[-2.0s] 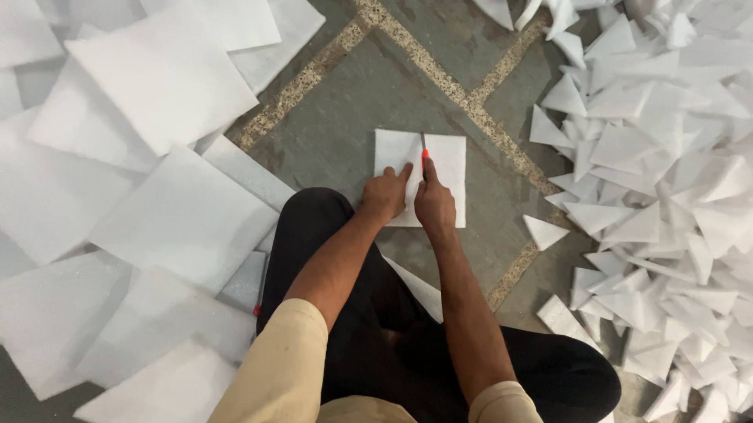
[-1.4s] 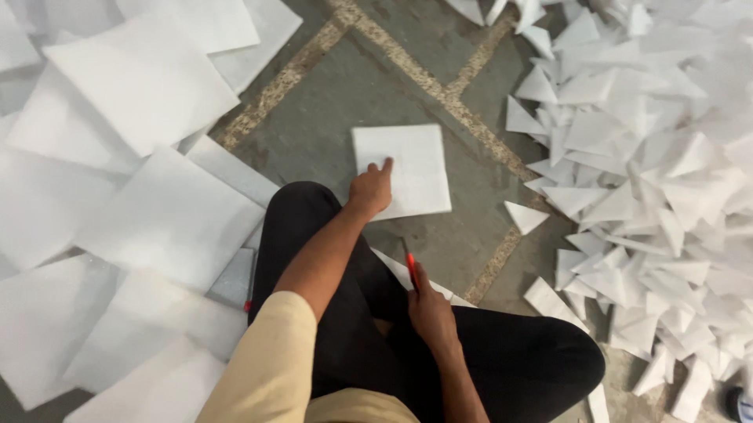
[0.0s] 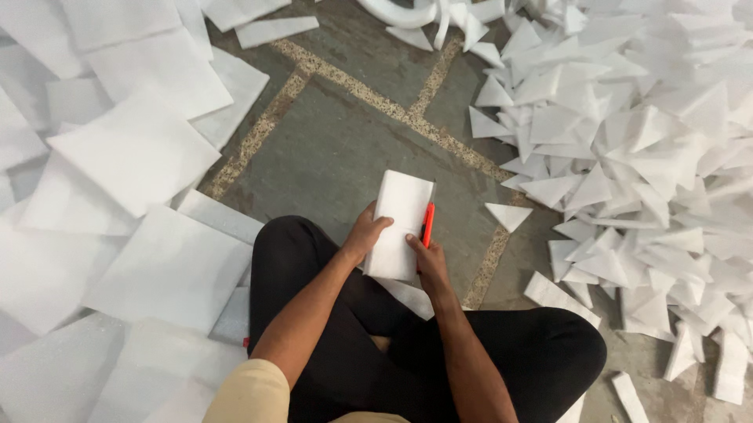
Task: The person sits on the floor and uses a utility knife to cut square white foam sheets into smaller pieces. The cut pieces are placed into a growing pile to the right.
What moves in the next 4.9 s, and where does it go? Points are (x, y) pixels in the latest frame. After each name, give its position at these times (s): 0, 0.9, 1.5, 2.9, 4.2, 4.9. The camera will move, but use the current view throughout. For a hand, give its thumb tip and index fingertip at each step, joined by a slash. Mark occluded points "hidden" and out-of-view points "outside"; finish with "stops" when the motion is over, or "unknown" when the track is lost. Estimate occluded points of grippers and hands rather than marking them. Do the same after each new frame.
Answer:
orange utility knife: (428, 221) (421, 253) (423, 253) (495, 252) (405, 220) (371, 152)
square white foam sheet: (399, 224) (409, 262) (411, 296) hidden hidden hidden
square white foam sheet: (168, 273) (168, 273) (168, 273) (184, 276) (382, 195) (384, 194)
left hand: (390, 219)/(392, 200) (406, 278)/(410, 251) (419, 290)/(423, 269) (257, 306)/(202, 262) (370, 228)/(363, 176) (372, 227)/(362, 175)
right hand: (409, 236)/(405, 236) (410, 277)/(416, 253) (422, 267)/(434, 256) (470, 261)/(466, 257) (407, 251)/(414, 220) (376, 173)/(374, 151)

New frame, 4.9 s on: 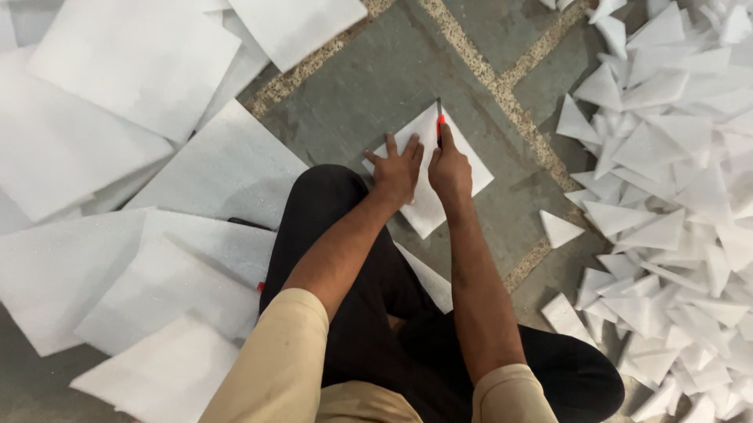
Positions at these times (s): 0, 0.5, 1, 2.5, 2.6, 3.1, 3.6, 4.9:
orange utility knife: (441, 123) (427, 260) (440, 216) (448, 208) (451, 186) (446, 170) (433, 265) (429, 261)
square white foam sheet: (431, 169) (431, 168) (432, 169) (442, 177) (443, 178) (444, 176) (442, 162) (443, 167)
left hand: (409, 203)/(419, 143) (410, 203)/(421, 143) (409, 200)/(415, 148) (417, 202)/(424, 152) (417, 203)/(424, 153) (417, 199)/(425, 150) (412, 183)/(413, 176) (411, 187)/(427, 148)
right hand: (438, 149)/(445, 123) (428, 291)/(433, 261) (436, 247)/(448, 218) (441, 238)/(455, 211) (443, 211)/(456, 185) (442, 194)/(451, 170) (431, 296)/(442, 266) (425, 288)/(436, 263)

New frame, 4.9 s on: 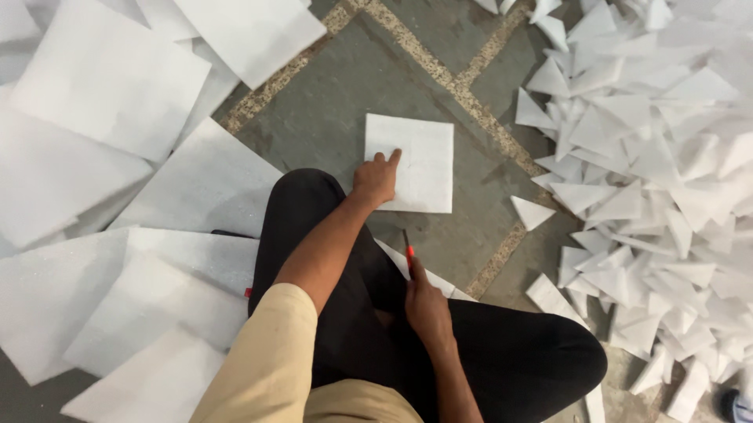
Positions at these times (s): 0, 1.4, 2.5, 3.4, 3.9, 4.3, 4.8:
orange utility knife: (411, 255) (450, 212) (438, 237) (463, 250) (466, 254) (563, 289) (519, 245)
square white foam sheet: (408, 163) (417, 204) (419, 242) (433, 284) (420, 290) hidden hidden
square white foam sheet: (251, 31) (251, 31) (251, 31) (251, 31) (251, 31) (251, 31) (253, 6)
left hand: (386, 189)/(395, 150) (427, 209)/(425, 177) (415, 260)/(425, 237) (435, 272)/(438, 232) (435, 296)/(449, 275) (642, 178)/(664, 112) (287, 90)/(261, 44)
right hand: (411, 281)/(418, 256) (434, 224)/(431, 211) (420, 255)/(431, 235) (459, 263)/(472, 253) (461, 265)/(473, 259) (541, 279)/(529, 282) (496, 243)/(490, 244)

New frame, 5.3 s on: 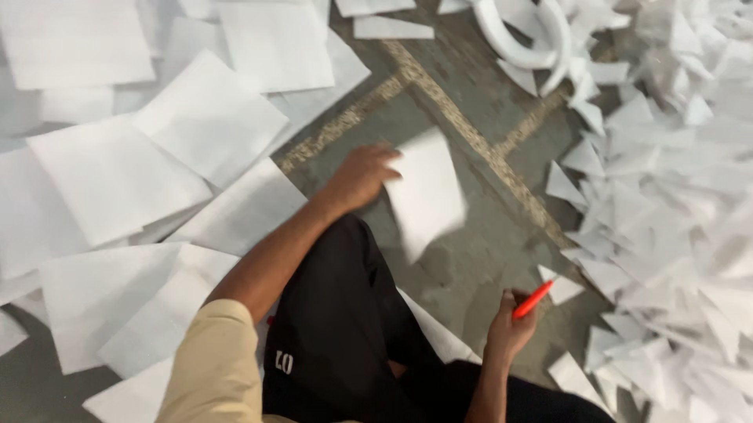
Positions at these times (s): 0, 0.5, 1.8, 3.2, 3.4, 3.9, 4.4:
orange utility knife: (534, 298) (562, 341) (491, 283) (434, 277) (431, 312) (443, 221) (441, 177)
square white foam sheet: (424, 194) (500, 295) (428, 212) (434, 219) stops
left hand: (379, 174)/(398, 177) (463, 240)/(463, 207) (411, 226)/(430, 189) (410, 247)/(423, 196) (411, 245)/(419, 200) stops
right hand: (508, 293)/(512, 292) (535, 327)/(541, 320) (473, 304)/(490, 286) (435, 308)/(439, 278) (434, 343)/(439, 312) (440, 247)/(449, 222) (442, 201)/(446, 178)

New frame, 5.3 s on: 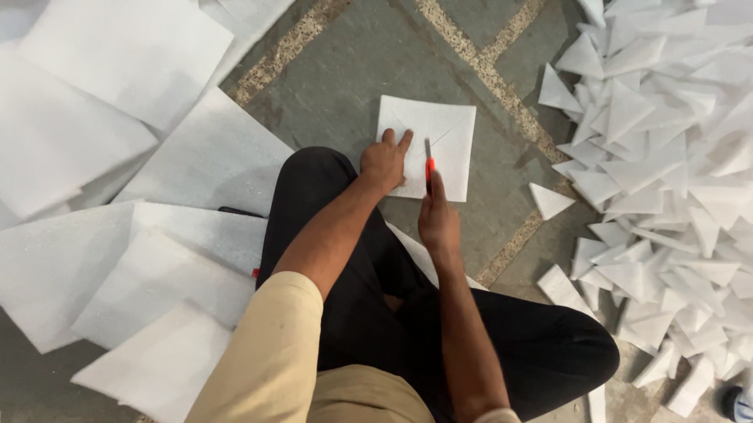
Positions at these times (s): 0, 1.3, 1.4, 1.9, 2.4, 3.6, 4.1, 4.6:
orange utility knife: (431, 167) (429, 204) (431, 179) (426, 124) (423, 227) (467, 197) (463, 210) (454, 228)
square white foam sheet: (425, 148) (422, 146) (421, 146) (421, 146) (421, 145) (441, 188) (431, 210) (432, 233)
left hand: (403, 185)/(406, 131) (402, 173)/(409, 137) (405, 175)/(412, 129) (403, 171)/(410, 127) (404, 171)/(410, 127) (452, 192)/(445, 158) (435, 187)/(441, 171) (424, 246)/(437, 227)
right hand: (427, 197)/(437, 169) (425, 235)/(436, 206) (426, 207)/(437, 180) (423, 151)/(431, 124) (424, 256)/(429, 232) (453, 205)/(445, 193) (434, 222)/(436, 215) (433, 245)/(459, 223)

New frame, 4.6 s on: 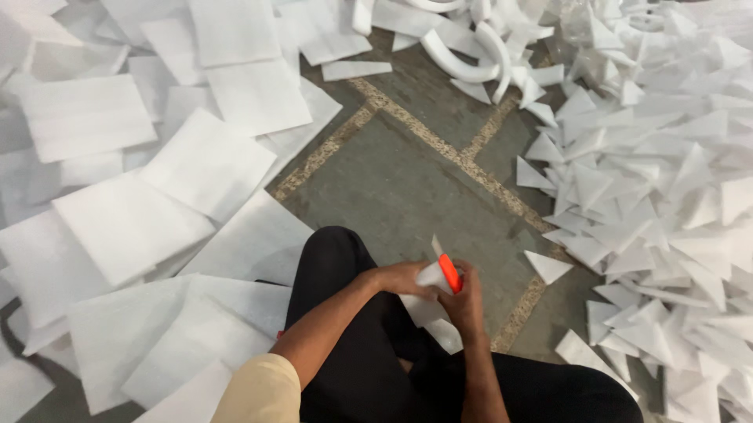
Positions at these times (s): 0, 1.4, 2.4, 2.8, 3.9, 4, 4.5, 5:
orange utility knife: (448, 270) (633, 334) (584, 299) (518, 269) (466, 241) (452, 238) (417, 203) (406, 166)
square white foam sheet: (432, 280) (496, 330) hidden hidden hidden hidden hidden hidden
square white foam sheet: (208, 165) (208, 165) (208, 165) (208, 165) (419, 217) (416, 218) (415, 205) (417, 211)
left hand: (428, 294)/(438, 277) (532, 307)/(567, 292) (218, 224)/(173, 202) (175, 185)/(111, 160) (382, 204)/(380, 172) (389, 226)/(397, 192) (390, 224)/(393, 187) (392, 216)/(395, 190)
right hand: (432, 288)/(452, 266) (613, 323)/(627, 313) (557, 296)/(556, 290) (499, 274)/(503, 271) (455, 261)/(465, 244) (446, 260)/(459, 241) (419, 228)/(423, 201) (406, 186)/(408, 164)

